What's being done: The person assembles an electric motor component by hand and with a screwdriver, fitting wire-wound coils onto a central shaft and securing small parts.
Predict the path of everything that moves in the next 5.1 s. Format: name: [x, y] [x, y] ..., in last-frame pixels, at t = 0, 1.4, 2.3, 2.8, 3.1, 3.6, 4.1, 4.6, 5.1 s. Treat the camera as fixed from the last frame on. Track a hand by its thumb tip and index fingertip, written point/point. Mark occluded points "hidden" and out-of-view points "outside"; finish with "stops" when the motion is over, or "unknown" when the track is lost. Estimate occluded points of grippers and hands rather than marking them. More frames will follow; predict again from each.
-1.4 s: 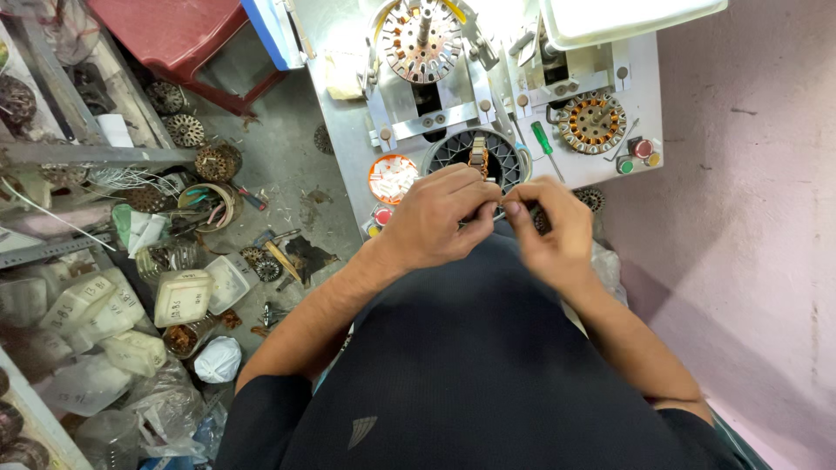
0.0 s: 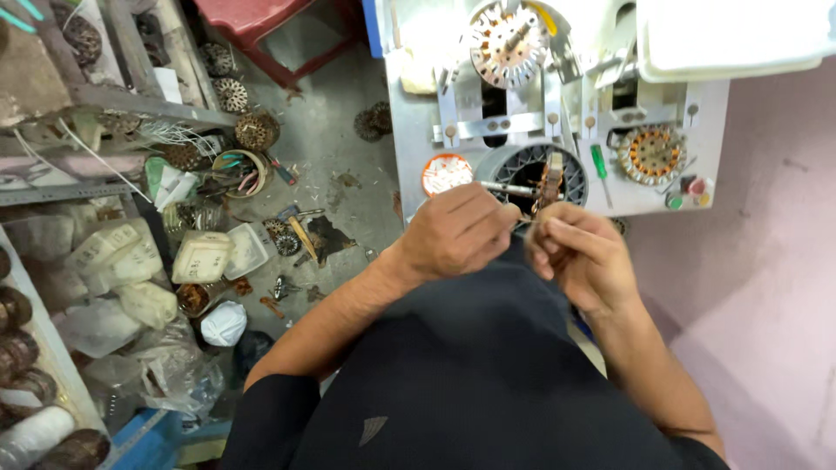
copper-wound stator on steel shaft: [550, 185] [538, 207] [543, 211] [532, 197] [536, 186] [546, 191] [547, 192] [541, 194] [538, 198]
green-handled screwdriver: [601, 171] [601, 171] [601, 171] [601, 171] [601, 171] [580, 169] [634, 205] [594, 241] [572, 222]
left hand: [510, 225]/[515, 211] [503, 226]/[509, 216] [513, 217]/[520, 208] [502, 194]/[504, 188] [499, 201]/[500, 191] [506, 206]/[534, 161] [525, 209]/[555, 173] [525, 214]/[543, 187] [521, 218]/[542, 190]
right hand: [556, 221]/[550, 231] outside [539, 256]/[551, 208] [508, 244]/[536, 189] [584, 177]/[598, 160] [579, 178]/[588, 175] [613, 202]/[683, 177] [571, 237]/[637, 236] [556, 217]/[593, 216]

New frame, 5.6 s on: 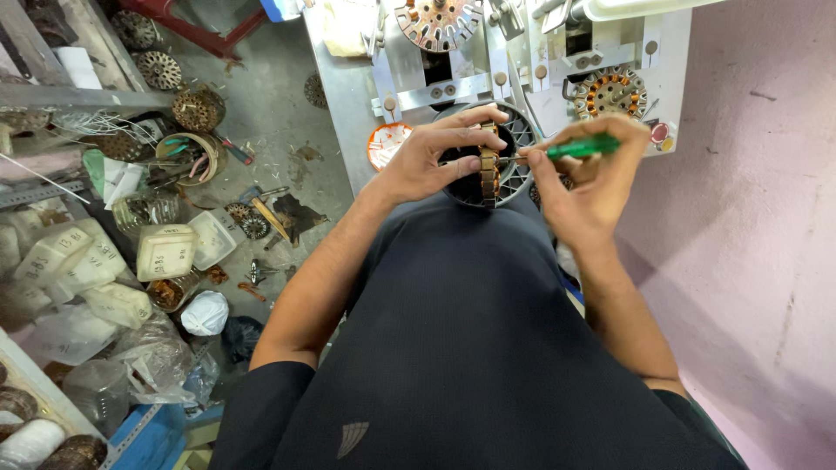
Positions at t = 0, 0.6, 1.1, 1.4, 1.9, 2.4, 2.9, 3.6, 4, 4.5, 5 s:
green-handled screwdriver: [559, 151] [566, 164] [602, 148] [601, 151] [603, 168] [541, 179] [538, 192] [535, 190] [515, 186] [513, 169] [519, 155]
small white insulation piece: hidden hidden hidden hidden hidden [492, 168] [499, 185] [501, 167] [496, 165] hidden hidden
left hand: [479, 167]/[500, 144] [448, 151]/[448, 124] [392, 155]/[386, 145] [401, 154]/[393, 147] [393, 143]/[394, 136] [482, 175]/[479, 160] [490, 179]/[489, 171] [474, 172]/[499, 136] [479, 167]/[496, 137] [480, 165]/[495, 138] [476, 179]/[491, 139]
right hand: [537, 147]/[591, 126] [548, 152]/[601, 137] [588, 138]/[653, 123] [584, 142]/[647, 124] [594, 147]/[597, 117] [495, 171]/[504, 160] [507, 175]/[513, 169] [508, 172]/[512, 164] [501, 173]/[504, 165] stops

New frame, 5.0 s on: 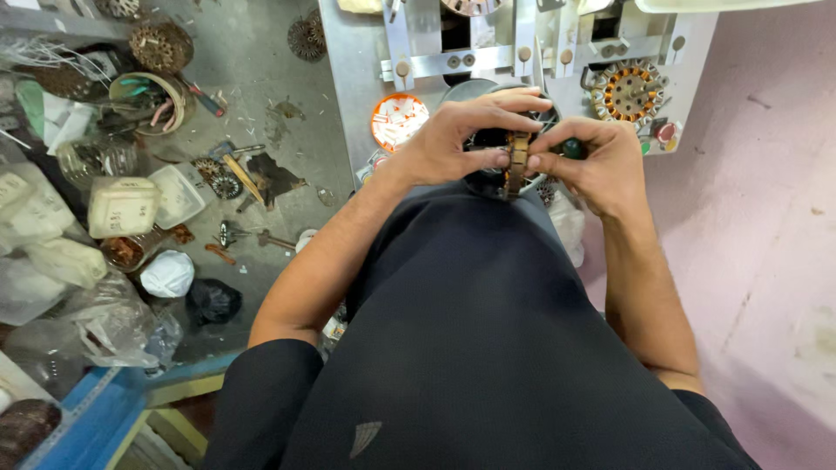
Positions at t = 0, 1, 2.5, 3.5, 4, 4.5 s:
copper-wound stator on steel shaft: [517, 161] [531, 157] [549, 155] [567, 145] stops
green-handled screwdriver: [570, 149] [609, 161] [550, 148] [657, 152] [642, 153] [643, 174]
left hand: [510, 167]/[533, 126] [522, 203]/[557, 114] [516, 152]/[539, 120] [470, 126]/[471, 101] [401, 134]/[394, 124] [404, 122]/[400, 115]
right hand: [529, 160]/[536, 147] [589, 159]/[653, 141] [539, 146]/[569, 115] [636, 143]/[745, 133] [629, 142]/[720, 128] [652, 147]/[693, 121]

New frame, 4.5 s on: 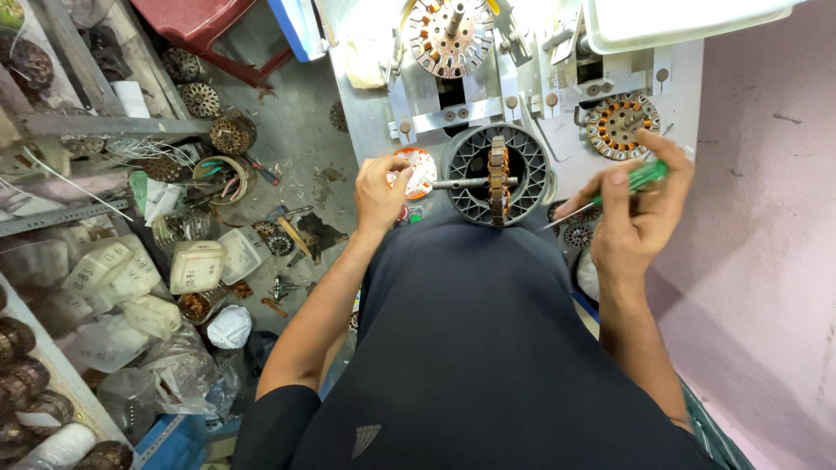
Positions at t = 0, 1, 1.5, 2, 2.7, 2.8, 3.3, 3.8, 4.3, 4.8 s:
copper-wound stator on steel shaft: [498, 180] [498, 180] [498, 180] [498, 180] [498, 180] [498, 180] [483, 182] [483, 177] [477, 180] [464, 184]
green-handled screwdriver: [609, 195] [537, 211] [545, 210] [571, 192] [546, 216] [552, 213] [541, 212] [529, 212] [550, 181] [548, 173]
small white insulation piece: hidden [498, 195] [505, 196] [499, 192] [505, 200] [514, 191] [513, 190] [514, 182] [513, 189] [527, 185]
small white insulation piece: hidden hidden [509, 195] [544, 180] hidden hidden hidden hidden hidden hidden
left hand: [408, 172]/[404, 167] [493, 198]/[485, 188] [498, 197]/[493, 183] [488, 192]/[487, 185] [496, 200]/[489, 180] [490, 197]/[488, 173] [493, 198]/[507, 163] [493, 186]/[509, 161] [491, 194]/[508, 160] [484, 191]/[505, 160]
right hand: [612, 170]/[644, 144] [505, 196]/[514, 188] [506, 200]/[522, 185] [539, 184]/[542, 172] [510, 202]/[518, 189] [517, 195]/[525, 183] [517, 194]/[520, 185] [511, 193]/[514, 187] [515, 193]/[513, 176] [513, 193]/[519, 177]

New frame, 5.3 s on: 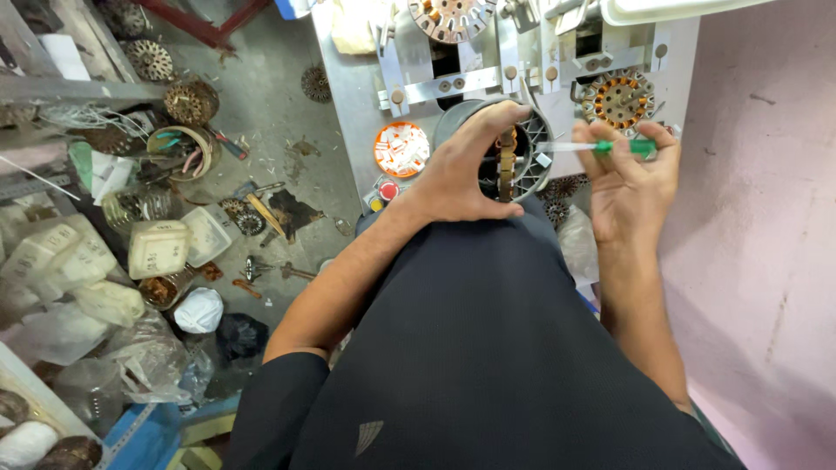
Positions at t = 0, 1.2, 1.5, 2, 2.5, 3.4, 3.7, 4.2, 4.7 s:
copper-wound stator on steel shaft: [507, 161] [530, 164] [529, 162] [528, 164] [532, 167] [531, 161] [532, 163] [534, 147] [534, 147]
green-handled screwdriver: [598, 146] [542, 216] [537, 213] [581, 189] [562, 170] [555, 187] [604, 160] [598, 178] [592, 198]
small white insulation piece: [543, 159] [543, 159] [543, 159] [543, 159] [543, 159] [543, 159] [543, 159] [548, 161] [557, 175]
left hand: [519, 213]/[527, 112] [504, 174]/[522, 137] [504, 174]/[522, 138] [505, 175]/[522, 142] [505, 175]/[527, 142] [508, 164]/[527, 139] [505, 163]/[527, 131] [530, 179]/[538, 152] [549, 182]/[550, 168]
right hand: [620, 139]/[643, 124] [531, 205]/[555, 237] [524, 220]/[536, 234] [554, 185]/[618, 196] [547, 170]/[588, 164] [542, 177]/[566, 191] [591, 146]/[589, 135] [546, 165]/[555, 155] [556, 181]/[570, 164]

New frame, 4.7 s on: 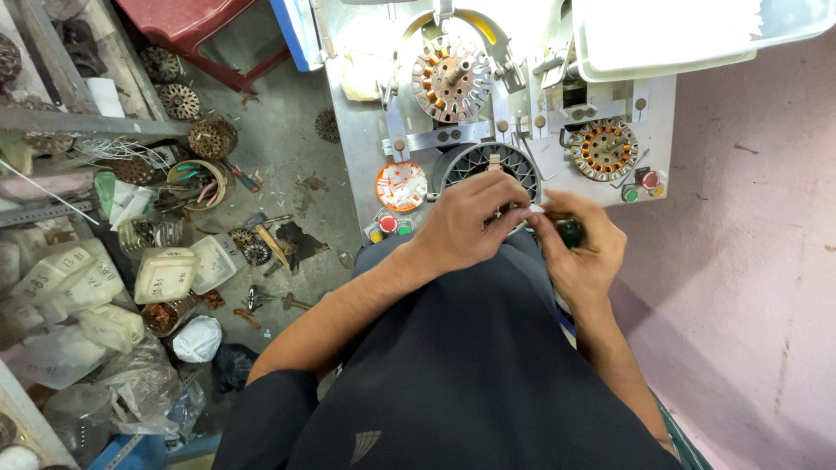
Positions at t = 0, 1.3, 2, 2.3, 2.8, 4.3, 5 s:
copper-wound stator on steel shaft: [495, 170] [495, 170] [505, 199] [504, 203] [502, 201] [489, 203] [494, 202]
green-handled screwdriver: [568, 231] [568, 245] [557, 238] [548, 235] [536, 234] [550, 192] [592, 189]
small white insulation piece: [536, 209] [525, 221] [519, 209] [515, 205] [514, 198] hidden hidden
left hand: [526, 214]/[526, 201] [515, 224]/[516, 210] [490, 208]/[510, 162] [497, 215]/[513, 186] [493, 207]/[511, 185] [493, 213]/[511, 182] [509, 251]/[523, 168]
right hand: [536, 215]/[547, 199] [524, 226]/[535, 212] [522, 214]/[531, 207] [519, 214]/[527, 206] [513, 210]/[517, 202] [512, 212]/[518, 199] [606, 185]/[628, 172]

